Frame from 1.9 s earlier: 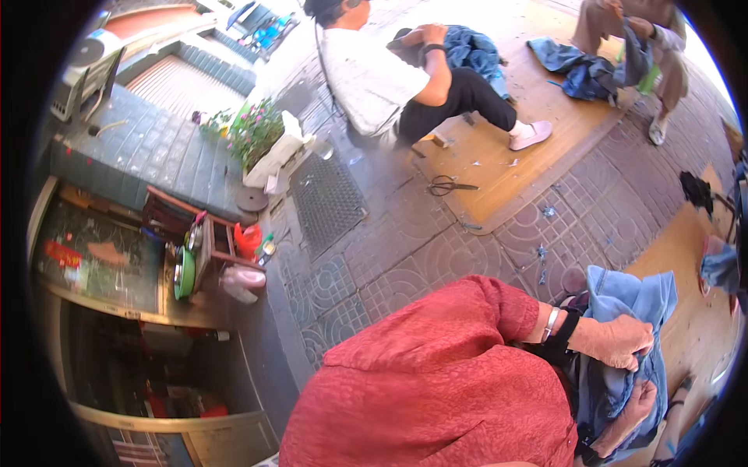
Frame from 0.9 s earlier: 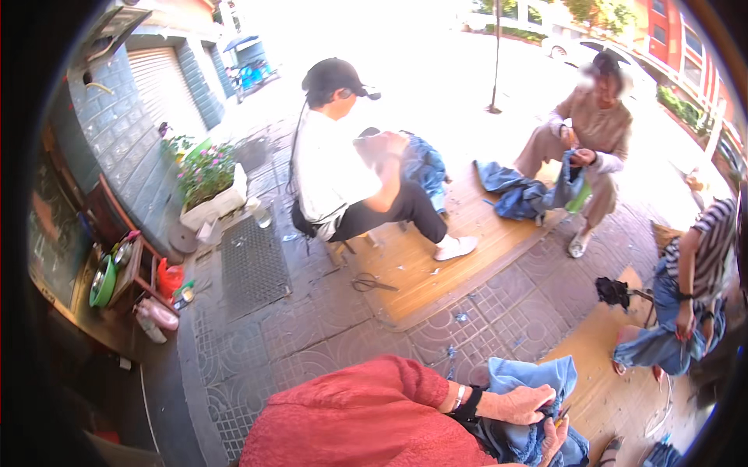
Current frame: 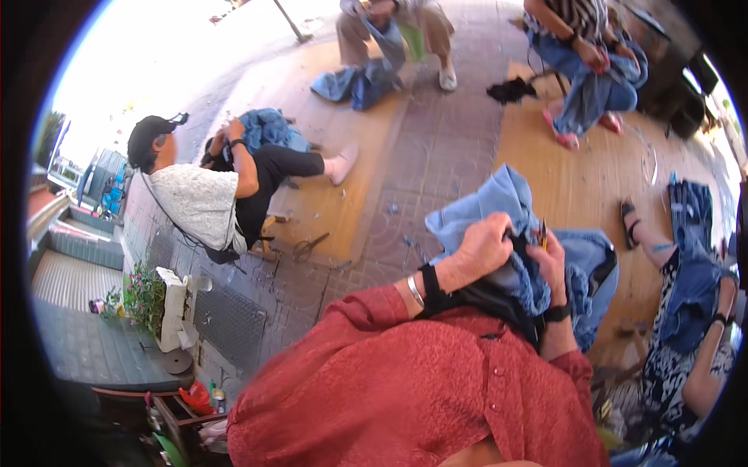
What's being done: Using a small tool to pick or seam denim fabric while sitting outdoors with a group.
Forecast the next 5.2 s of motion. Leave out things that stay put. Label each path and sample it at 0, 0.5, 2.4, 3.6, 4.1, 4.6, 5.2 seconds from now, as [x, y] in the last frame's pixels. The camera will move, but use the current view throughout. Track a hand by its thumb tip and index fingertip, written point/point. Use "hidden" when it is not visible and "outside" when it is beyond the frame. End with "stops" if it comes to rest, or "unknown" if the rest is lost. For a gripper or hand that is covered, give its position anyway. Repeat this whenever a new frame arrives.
yellow thread snips: [543, 237] [552, 246] [537, 266] [533, 266] [535, 267] [546, 259] [550, 261]
right hand: [529, 246]/[530, 231] [535, 254]/[539, 242] [529, 269]/[540, 254] [525, 271]/[537, 255] [527, 272]/[539, 256] [537, 261]/[550, 248] [539, 263]/[553, 251]

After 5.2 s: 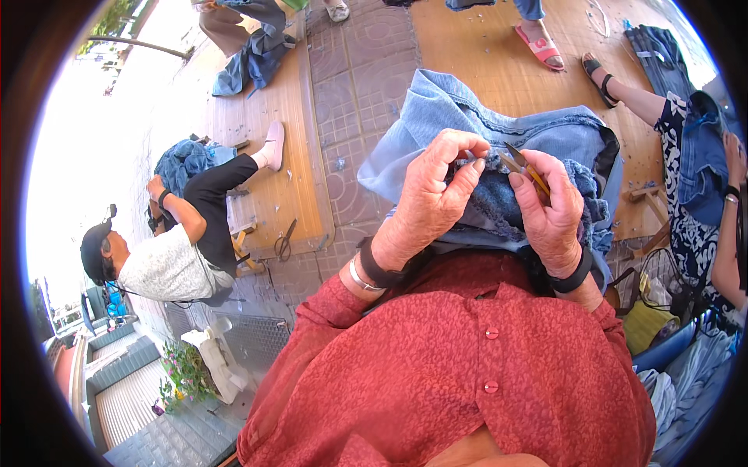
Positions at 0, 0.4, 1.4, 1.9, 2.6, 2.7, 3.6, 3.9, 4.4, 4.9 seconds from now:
yellow thread snips: [527, 170] [525, 174] [510, 184] [512, 191] [497, 195] [495, 193] [560, 175] [532, 187] [556, 191] [502, 185]
left hand: [484, 164]/[483, 150] [482, 160]/[478, 163] [480, 165]/[480, 167] [473, 162]/[475, 162] [477, 165]/[476, 165] [474, 164]/[474, 165] [409, 149]/[397, 118] [486, 169]/[482, 153] [461, 167]/[460, 164] [468, 183]/[468, 172]
right hand: [514, 177]/[526, 155] [512, 182]/[523, 159] [510, 196]/[518, 177] [515, 200]/[519, 180] [498, 206]/[501, 190] [499, 207]/[501, 190] [550, 181]/[555, 163] [517, 194]/[528, 185] [537, 197]/[545, 186] [489, 184]/[498, 166]

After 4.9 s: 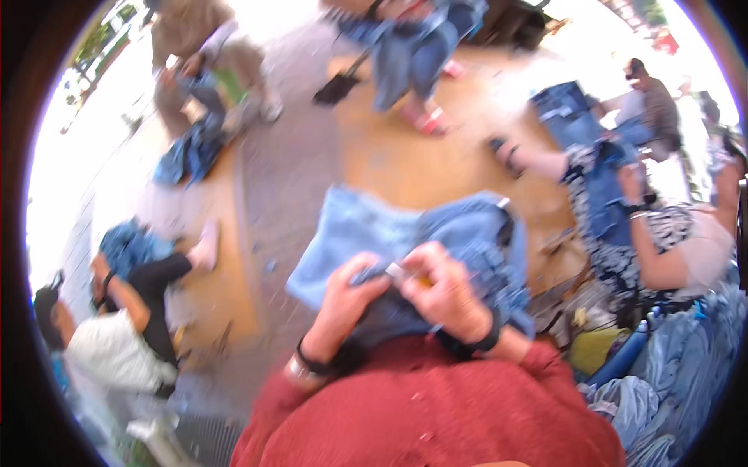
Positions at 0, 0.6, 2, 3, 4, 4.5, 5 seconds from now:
light blue jeans with frayed hems: [415, 257] [438, 252] [435, 254] [390, 264] [393, 254] stops
yellow thread snips: [415, 277] [406, 266] [410, 273] [421, 235] [422, 267] [411, 269] [409, 267]
left hand: [387, 280]/[386, 270] [384, 266]/[386, 265] [381, 279]/[382, 275] [384, 263]/[388, 269] [376, 257]/[384, 265] stops
right hand: [404, 278]/[410, 262] [392, 265]/[397, 254] [395, 278]/[396, 264] [415, 253]/[407, 248] [417, 271]/[421, 257] [403, 277]/[408, 259] [403, 274]/[406, 259]

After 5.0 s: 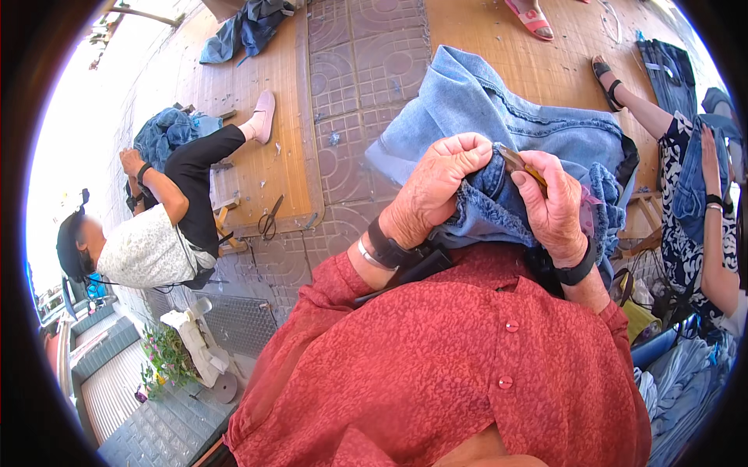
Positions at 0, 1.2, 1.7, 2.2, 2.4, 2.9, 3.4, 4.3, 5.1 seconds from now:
light blue jeans with frayed hems: [510, 146] [510, 147] [513, 156] [517, 167] [517, 168] [528, 167] [555, 174] [534, 154] [519, 133]
yellow thread snips: [525, 168] [520, 164] [576, 160] [568, 189] [578, 181] [569, 191] [550, 189] [539, 168] [551, 148]
left hand: [488, 146]/[497, 155] [493, 150]/[503, 160] [482, 144]/[499, 151] [461, 135]/[467, 141] [456, 134]/[462, 140] [478, 173]/[468, 157] [441, 169]/[445, 156] [459, 151]/[458, 140] [501, 134]/[497, 121]
right hand: [515, 174]/[524, 157] [518, 172]/[525, 159] [571, 166]/[568, 151] [549, 205]/[556, 181] [561, 198]/[569, 177] [550, 201]/[562, 182] [532, 197]/[539, 177] [529, 179]/[532, 160] [549, 159]/[544, 147]

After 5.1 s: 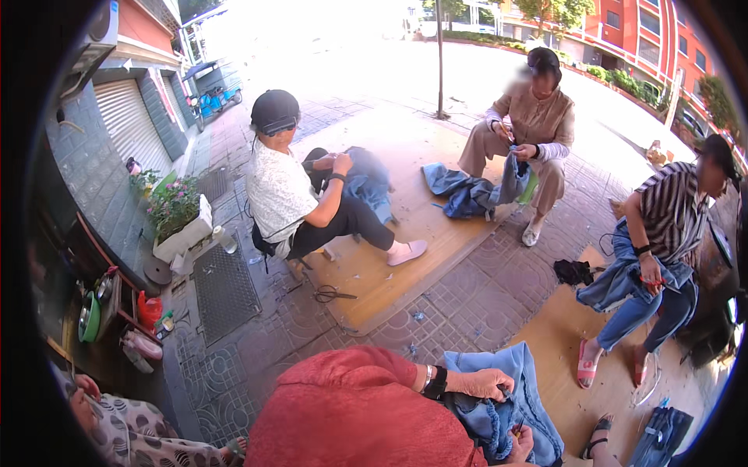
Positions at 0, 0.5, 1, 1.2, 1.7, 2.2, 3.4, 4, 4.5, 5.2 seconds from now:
light blue jeans with frayed hems: [508, 409] [508, 403] [503, 405] [505, 402] [501, 396] [497, 389] [491, 389] [488, 384] [507, 390] [489, 394]
yellow thread snips: [517, 430] [516, 425] [520, 428] [522, 430] [526, 434] [528, 434] [533, 424] [528, 421] hidden hidden
left hand: [500, 401]/[505, 393] [503, 399]/[505, 392] [506, 398]/[507, 390] [506, 396]/[509, 387] [519, 310]/[520, 301] [448, 224]/[446, 218] [430, 226]/[431, 223] [439, 227]/[439, 225] [435, 239]/[437, 243] [418, 338]/[419, 334]
right hand: [509, 434]/[513, 427] [507, 429]/[509, 423] [507, 428]/[509, 423] [507, 429]/[511, 423] [515, 434]/[517, 435] [518, 433]/[520, 429] [526, 423]/[533, 418] [522, 423]/[529, 419] outside/[587, 466] [552, 429]/[561, 419]

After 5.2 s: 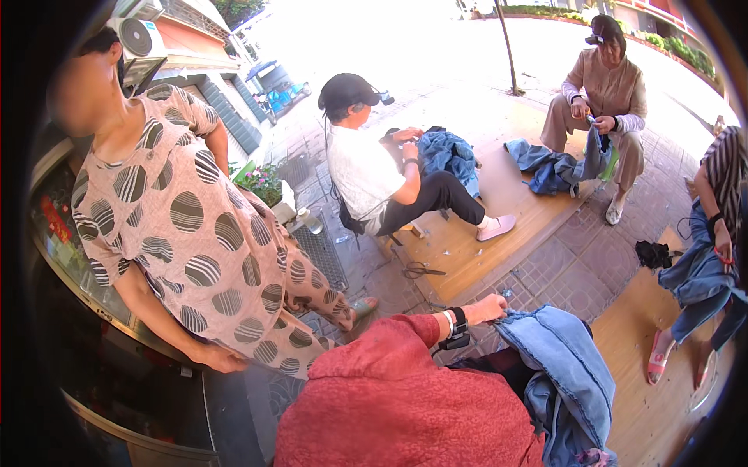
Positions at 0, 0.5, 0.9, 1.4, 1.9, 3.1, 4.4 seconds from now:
light blue jeans with frayed hems: [567, 379] [570, 378] [568, 395] [564, 391] [561, 369] [560, 374] [554, 369]
left hand: [507, 315]/[508, 311] [521, 326]/[519, 323] [514, 334]/[509, 339] [527, 308]/[530, 319] [522, 307]/[526, 309] [527, 303]/[532, 303] [521, 302]/[523, 304]
right hand: [616, 425]/[626, 416] [612, 422]/[620, 411] outside/[602, 462] unknown

